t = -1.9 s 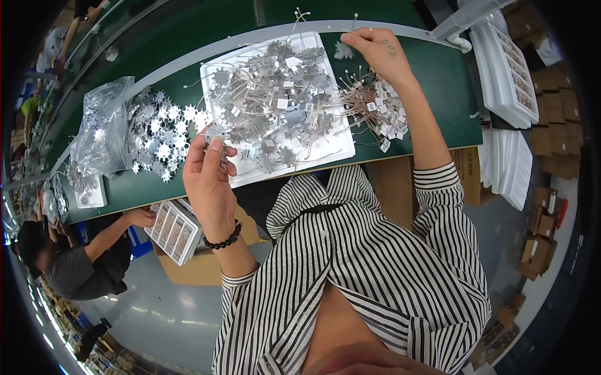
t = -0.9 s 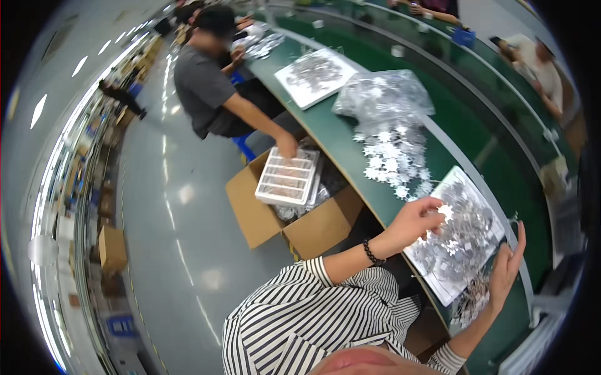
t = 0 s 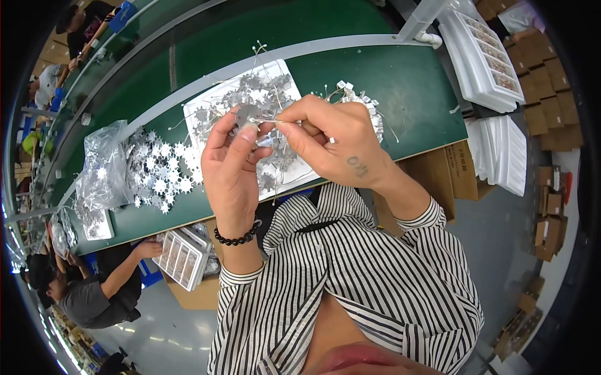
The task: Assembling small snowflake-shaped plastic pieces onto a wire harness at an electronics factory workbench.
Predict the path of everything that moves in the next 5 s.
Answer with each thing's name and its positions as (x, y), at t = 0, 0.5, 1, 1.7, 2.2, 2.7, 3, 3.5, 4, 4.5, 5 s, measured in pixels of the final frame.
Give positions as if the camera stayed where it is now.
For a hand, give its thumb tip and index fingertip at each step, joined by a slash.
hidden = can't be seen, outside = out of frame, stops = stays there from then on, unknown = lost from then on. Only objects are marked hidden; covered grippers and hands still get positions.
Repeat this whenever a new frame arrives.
silver snowflake piece: (248, 116) (246, 119) (250, 125) (243, 134) (244, 126) (246, 116) hidden hidden hidden hidden hidden
thin wire with white connector: (274, 122) (263, 126) (261, 128) (256, 131) (254, 124) (252, 117) hidden hidden hidden hidden hidden
silver snowflake piece: hidden hidden hidden hidden hidden hidden hidden (186, 132) (208, 132) (204, 138) (213, 151)
thin wire with white connector: hidden hidden hidden hidden hidden hidden hidden (281, 97) (237, 113) (215, 142) (223, 142)
left hand: (244, 131)/(236, 109) (228, 130)/(239, 115) (235, 127)/(242, 119) (226, 127)/(233, 117) (228, 116)/(221, 116) (235, 116)/(230, 114) (208, 106)/(205, 106) (177, 122)/(171, 109) (204, 147)/(194, 118) (204, 163)/(195, 127) (222, 163)/(209, 127)
right hand: (290, 131)/(285, 128) (287, 133)/(275, 129) (287, 135)/(288, 140) (264, 139)/(262, 138) (279, 116)/(276, 82) (242, 140)/(251, 128) (248, 139)/(256, 128) (276, 89)/(261, 77) (248, 121)/(241, 119) (234, 147)/(238, 150) (240, 146)/(217, 131)

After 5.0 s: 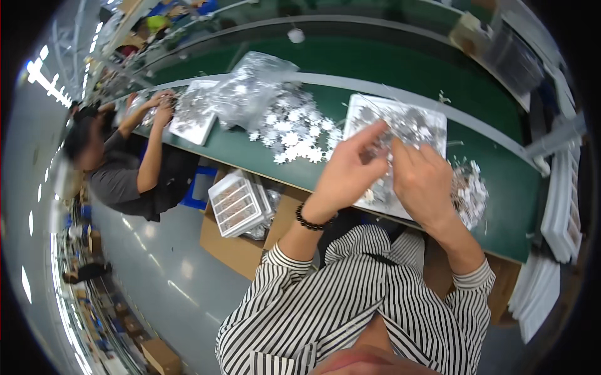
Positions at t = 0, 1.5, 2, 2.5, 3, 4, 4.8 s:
white foam tray heaped with wired snowflakes: (394, 155) (394, 155) (394, 155) (391, 158) (389, 159) (377, 63) (350, 43)
left hand: (380, 163)/(385, 128) (369, 128)/(366, 124) (328, 155)/(329, 150) (348, 201)/(358, 214) (370, 200)/(377, 224) (377, 82)/(394, 98) (407, 94)/(396, 97)
right hand: (399, 160)/(394, 137) (406, 165)/(410, 138) (397, 172)/(406, 134) (448, 193)/(454, 168) (461, 196)/(465, 176) (453, 198)/(461, 178) (458, 194)/(464, 177)

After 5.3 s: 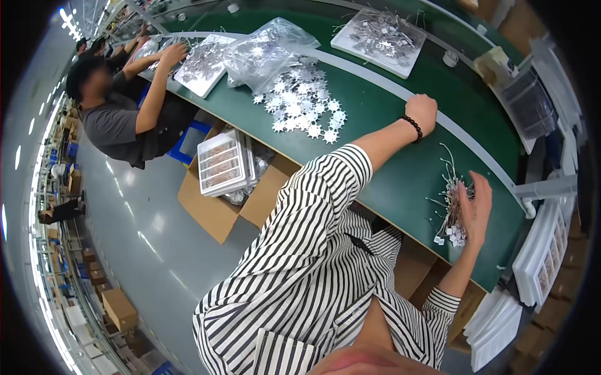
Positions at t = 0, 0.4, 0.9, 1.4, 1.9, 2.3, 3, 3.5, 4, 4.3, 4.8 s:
empty white foam tray: hidden hidden hidden hidden hidden hidden hidden (538, 56) (541, 64) (520, 34) (423, 58)
empty white foam tray: hidden hidden hidden hidden hidden hidden hidden (537, 45) (544, 57) (523, 26) (408, 42)
thin wire with white connector: (420, 123) (420, 128) (426, 142) (492, 91) hidden hidden hidden hidden hidden hidden hidden
left hand: (425, 112)/(422, 113) (401, 111)/(397, 104) (410, 142)/(406, 143) (372, 165)/(373, 158) (369, 178)/(375, 171) (381, 184)/(385, 176) (389, 181)/(391, 175) (377, 180)/(381, 171) (382, 180)/(386, 173) (385, 177)/(389, 170) (362, 167)/(365, 158)
right hand: (460, 187)/(469, 174) (436, 151)/(445, 137) (424, 128)/(420, 141) (480, 95)/(477, 96) unknown

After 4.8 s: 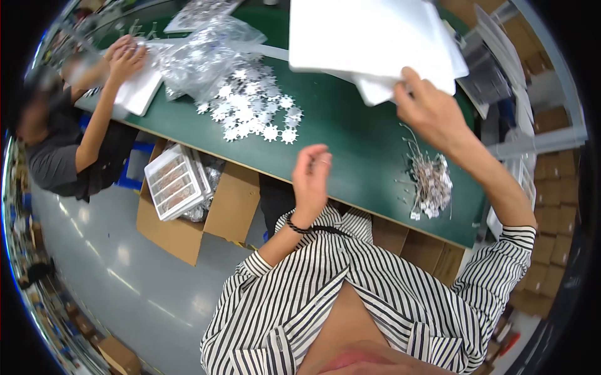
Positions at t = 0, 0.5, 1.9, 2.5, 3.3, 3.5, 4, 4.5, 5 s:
empty white foam tray: (390, 47) (379, 138) (361, 169) (374, 146) (353, 145) (355, 146) (366, 147) stops
empty white foam tray: (368, 30) (361, 122) (257, 125) (504, 48) hidden hidden hidden hidden hidden
silver snowflake piece: hidden hidden hidden hidden hidden hidden (284, 164) (318, 148) (317, 146)
left hand: (328, 162)/(330, 152) (312, 159)/(308, 150) (194, 207)/(211, 180) (277, 182)/(269, 173) (274, 168)/(265, 161) (272, 169)/(265, 161) (284, 146)/(292, 139) (311, 130)/(331, 117) (323, 135)/(329, 118)
right hand: (411, 92)/(407, 82) (379, 187)/(379, 180) (368, 129)/(365, 127) (506, 48)/(507, 46) (415, 166)/(415, 151) (411, 171)/(413, 157) (422, 170)/(427, 150) (349, 166)/(349, 158) (351, 164)/(351, 158)

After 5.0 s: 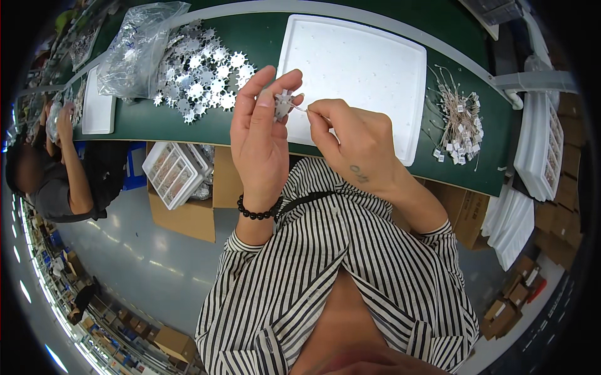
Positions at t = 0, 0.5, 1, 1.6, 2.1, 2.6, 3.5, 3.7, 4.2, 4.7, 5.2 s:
silver snowflake piece: (283, 103) (293, 107) (309, 109) hidden hidden (357, 65) stops
thin wire with white connector: (303, 110) (307, 106) (315, 101) (333, 75) (346, 58) (331, 66) stops
silver snowflake piece: hidden hidden hidden hidden hidden hidden hidden hidden hidden (285, 48) (315, 52)
thin wire with white connector: hidden hidden hidden hidden hidden hidden (494, 64) (474, 56) (385, 62) (320, 65) (338, 51)
silver snowflake piece: hidden hidden hidden hidden hidden hidden hidden hidden hidden (267, 70) (288, 78)
left hand: (266, 96)/(272, 70) (279, 97)/(283, 72) (299, 96)/(306, 71) (346, 92)/(346, 72) (323, 29)/(304, 23) (205, 81)/(181, 73) (215, 78)/(203, 74) (214, 78)/(202, 76) (181, 62)/(180, 61) (252, 50)/(262, 44) (280, 60)/(286, 50)
right hand: (320, 120)/(316, 113) (319, 115)/(313, 107) (324, 110)/(317, 96) (324, 122)/(328, 87) (365, 86)/(376, 57) (469, 95)/(471, 88) (487, 76)/(478, 63) (470, 70)/(460, 56) (391, 77)/(378, 64) (325, 81)/(322, 70) (339, 70)/(335, 62)

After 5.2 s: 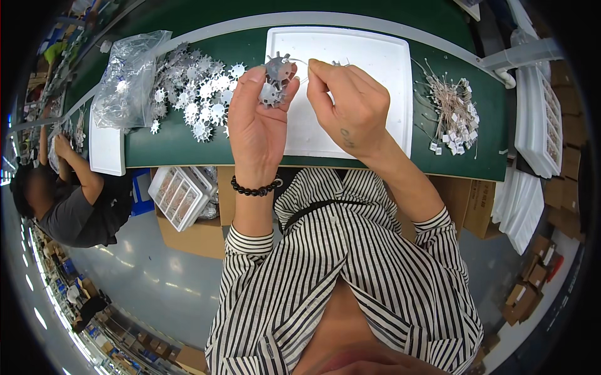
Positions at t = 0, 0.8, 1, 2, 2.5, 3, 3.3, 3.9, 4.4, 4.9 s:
silver snowflake piece: (278, 68) (275, 76) (270, 77) (303, 90) (334, 107) (407, 93) stops
thin wire with white connector: (303, 63) (295, 82) (297, 77) (320, 89) (339, 109) (374, 104) stops
silver snowflake piece: (270, 94) (270, 94) (266, 96) hidden hidden (287, 94) (284, 103) (308, 90) (351, 66) (354, 66)
silver snowflake piece: hidden hidden hidden hidden hidden hidden hidden (300, 115) (334, 90) (337, 91)
thin wire with white connector: hidden hidden hidden hidden hidden hidden (413, 63) (445, 53) (411, 49) (396, 72)
left hand: (259, 77)/(265, 67) (260, 82)/(265, 65) (256, 83)/(262, 67) (278, 89)/(285, 77) (320, 103)/(316, 89) (290, 74)/(285, 65) (280, 97)/(274, 81) (299, 96)/(298, 81) (332, 66)/(340, 59) (334, 59)/(342, 61)
right hand: (319, 78)/(313, 72) (317, 93)/(306, 85) (316, 90)/(306, 83) (308, 109)/(305, 83) (331, 127)/(329, 95) (409, 85)/(416, 64) (421, 65)/(425, 60) (450, 55)/(448, 52) (435, 78)/(433, 63) (412, 95)/(413, 80)

